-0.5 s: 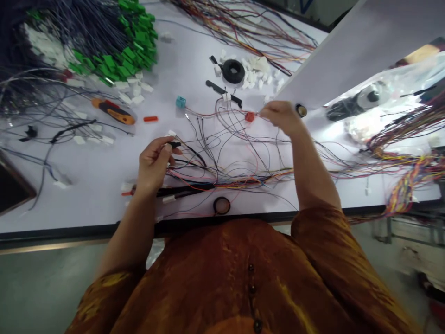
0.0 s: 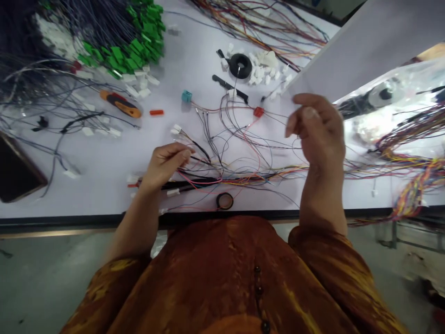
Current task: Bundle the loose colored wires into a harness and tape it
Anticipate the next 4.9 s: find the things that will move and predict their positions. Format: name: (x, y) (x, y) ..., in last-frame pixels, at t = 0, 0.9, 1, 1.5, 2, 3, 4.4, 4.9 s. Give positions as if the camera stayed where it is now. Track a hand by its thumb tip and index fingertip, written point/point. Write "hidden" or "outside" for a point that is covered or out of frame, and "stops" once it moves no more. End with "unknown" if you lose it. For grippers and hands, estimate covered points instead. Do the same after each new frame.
colored wire harness with connectors: (229, 167) (223, 172) (222, 172) (223, 168) (218, 166) (216, 168) (216, 171) (220, 176)
left hand: (191, 152)/(192, 153) (198, 144)/(200, 156) (189, 138)/(188, 151) (173, 139)/(184, 145) (169, 133)/(176, 138) (164, 130)/(172, 142) (149, 137)/(149, 132) (155, 131)/(153, 121)
right hand: (302, 106)/(294, 97) (228, 193)/(220, 200) (233, 200)/(226, 207) (230, 142)/(227, 146) (186, 112)/(189, 117) (194, 143)/(193, 151) (178, 163)/(179, 164) (176, 164)/(165, 144)

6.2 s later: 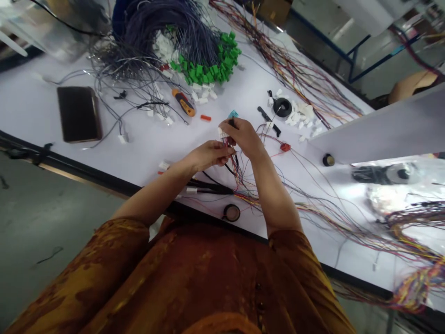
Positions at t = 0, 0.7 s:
left hand: (238, 151)/(232, 157) (231, 147)/(223, 153)

